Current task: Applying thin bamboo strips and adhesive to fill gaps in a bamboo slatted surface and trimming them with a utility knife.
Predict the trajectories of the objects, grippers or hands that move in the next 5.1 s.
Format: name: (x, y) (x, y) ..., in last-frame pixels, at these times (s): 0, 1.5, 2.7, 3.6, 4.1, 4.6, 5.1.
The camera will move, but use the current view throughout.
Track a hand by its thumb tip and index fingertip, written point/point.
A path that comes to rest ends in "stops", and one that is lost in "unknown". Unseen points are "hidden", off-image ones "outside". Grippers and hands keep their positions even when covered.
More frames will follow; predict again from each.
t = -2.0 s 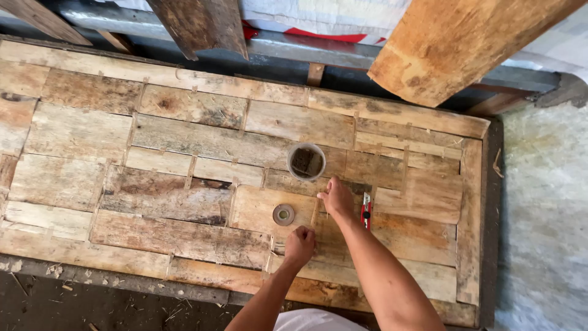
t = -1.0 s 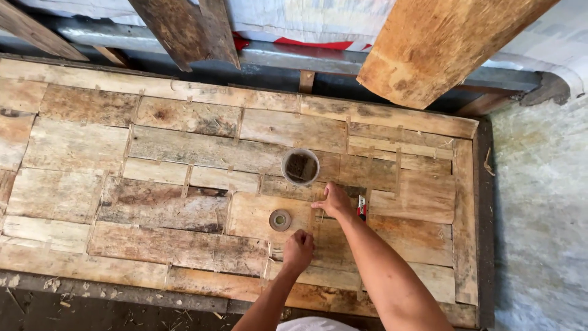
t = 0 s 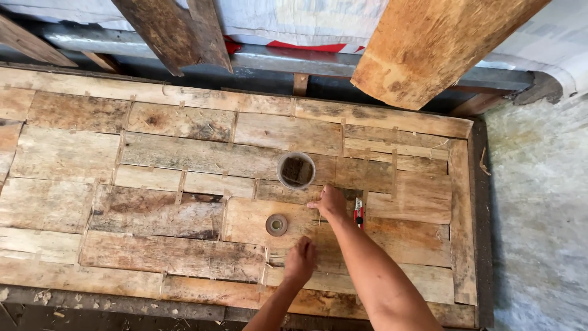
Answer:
strip of brown paper tape: (308, 230) (309, 256) (317, 295) (316, 300) (317, 293) stops
left hand: (313, 242)/(312, 246) (304, 267)/(306, 253) (310, 313)/(310, 317) (314, 313)/(315, 318) (314, 311)/(315, 315) (316, 307)/(317, 311) (318, 306)/(318, 312)
right hand: (306, 206)/(323, 198) (319, 248)/(316, 257) (324, 279)/(326, 280) (321, 281)/(325, 283) (319, 275)/(334, 271) (318, 278)/(336, 269) (313, 277)/(334, 266)

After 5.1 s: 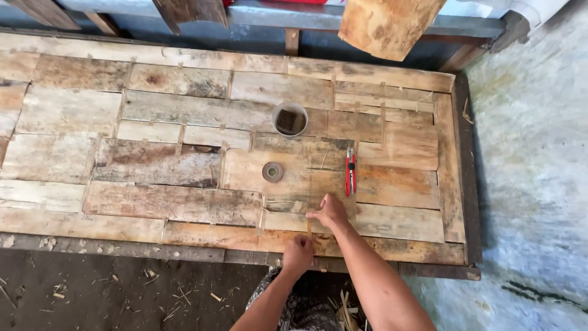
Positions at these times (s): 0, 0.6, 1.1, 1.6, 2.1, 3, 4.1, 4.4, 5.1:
strip of brown paper tape: (309, 226) (315, 237) (289, 228) (283, 230) (294, 223) (308, 234) (306, 246) (306, 243) (304, 248)
left hand: (311, 239)/(311, 246) (325, 244)/(325, 246) (290, 225)/(294, 232) (285, 231)/(286, 232) (290, 235)/(292, 222) (304, 244)/(305, 251) (306, 253)/(306, 260) stops
right hand: (306, 216)/(325, 206) (308, 209)/(324, 209) (308, 217)/(327, 208) (318, 209)/(327, 211) (296, 217)/(295, 217) (311, 222)/(314, 224) (308, 233)/(314, 233) (306, 228)/(322, 226) (303, 239)/(321, 227)

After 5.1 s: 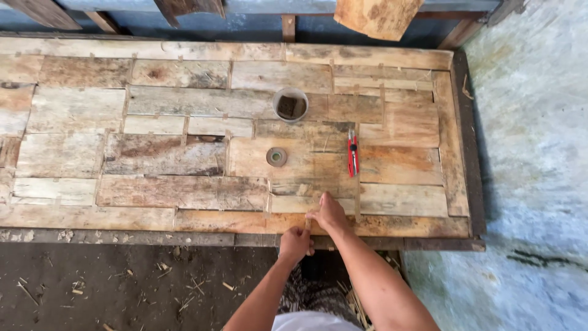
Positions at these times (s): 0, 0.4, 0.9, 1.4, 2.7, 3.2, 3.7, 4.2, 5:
strip of brown paper tape: (307, 224) (308, 225) (290, 214) (271, 178) hidden hidden hidden hidden hidden
left hand: (309, 230)/(308, 238) (316, 230)/(314, 233) (295, 215)/(295, 218) (278, 183)/(279, 182) (301, 212)/(300, 195) stops
right hand: (306, 216)/(323, 204) (305, 217)/(324, 200) (306, 205)/(321, 200) (299, 143)/(305, 125) (311, 215)/(311, 191) stops

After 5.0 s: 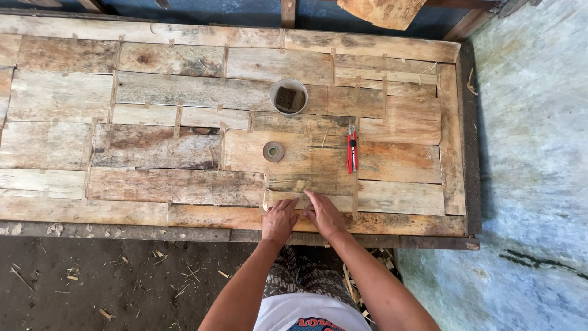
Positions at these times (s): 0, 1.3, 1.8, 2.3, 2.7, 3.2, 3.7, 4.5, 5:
right hand: (304, 214)/(305, 190) (311, 226)/(308, 211) (309, 228)/(310, 207) (314, 203)/(319, 200) (319, 190)/(316, 199) (316, 185)/(316, 191) (306, 203)/(317, 192) (307, 210)/(318, 192) (303, 205)/(317, 189)

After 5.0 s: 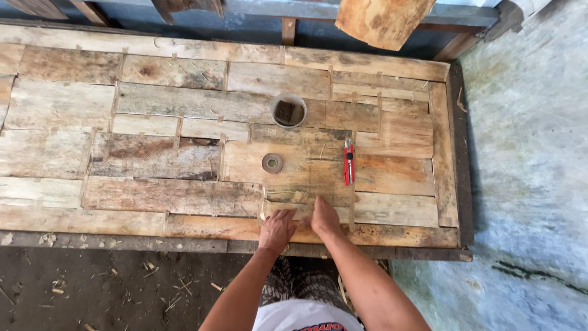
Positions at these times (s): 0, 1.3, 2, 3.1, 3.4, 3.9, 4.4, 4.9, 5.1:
red utility knife: (349, 161) (349, 161) (349, 161) (351, 160) (353, 162) (329, 168) (316, 168) stops
strip of brown paper tape: hidden hidden (262, 191) (277, 188) (273, 180) (275, 177) (282, 181) (306, 172) (308, 168)
left hand: (294, 228)/(295, 209) (289, 215)/(295, 206) (260, 193)/(257, 190) (280, 188)/(276, 184) (279, 183)/(275, 181) (282, 177)/(281, 179) (292, 177)/(293, 181) (311, 168)/(313, 173) (312, 167)/(317, 170)
right hand: (302, 215)/(316, 199) (313, 202)/(313, 208) (307, 221)/(322, 211) (343, 172)/(361, 164) (344, 176)/(361, 165) (323, 178)/(336, 166) (324, 182)/(334, 172) (340, 173)/(342, 170) (343, 174)/(345, 174)

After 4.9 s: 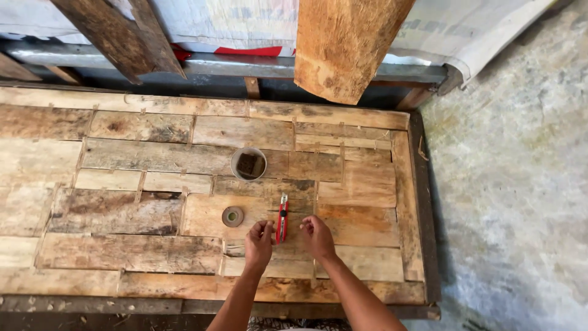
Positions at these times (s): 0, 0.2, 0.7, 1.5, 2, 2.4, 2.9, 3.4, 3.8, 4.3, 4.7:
plastic cup with dark sponge: (249, 165) (249, 165) (249, 165) (246, 157) (280, 161) (338, 180) (345, 179) stops
strip of brown paper tape: (267, 226) (269, 221) (272, 206) (252, 186) (271, 172) (317, 181) (359, 181) (364, 175) (346, 185) (341, 190) (332, 198)
left hand: (271, 222)/(275, 226) (273, 220)/(278, 223) (273, 212)/(276, 209) (252, 187)/(253, 188) (270, 179)/(271, 180) (318, 185)/(318, 186) (359, 182)/(359, 184) (361, 178)/(357, 176) (339, 194)/(334, 206) (333, 195)/(327, 206) (324, 202)/(318, 215)
right hand: (301, 225)/(304, 221) (305, 226)/(307, 225) (318, 196)/(316, 197) (263, 166)/(271, 165) (295, 171)/(299, 171) (350, 193)/(353, 196) (379, 177)/(378, 180) (366, 174)/(369, 178) (351, 176)/(355, 179) (335, 190)/(356, 175) (336, 190)/(355, 181)

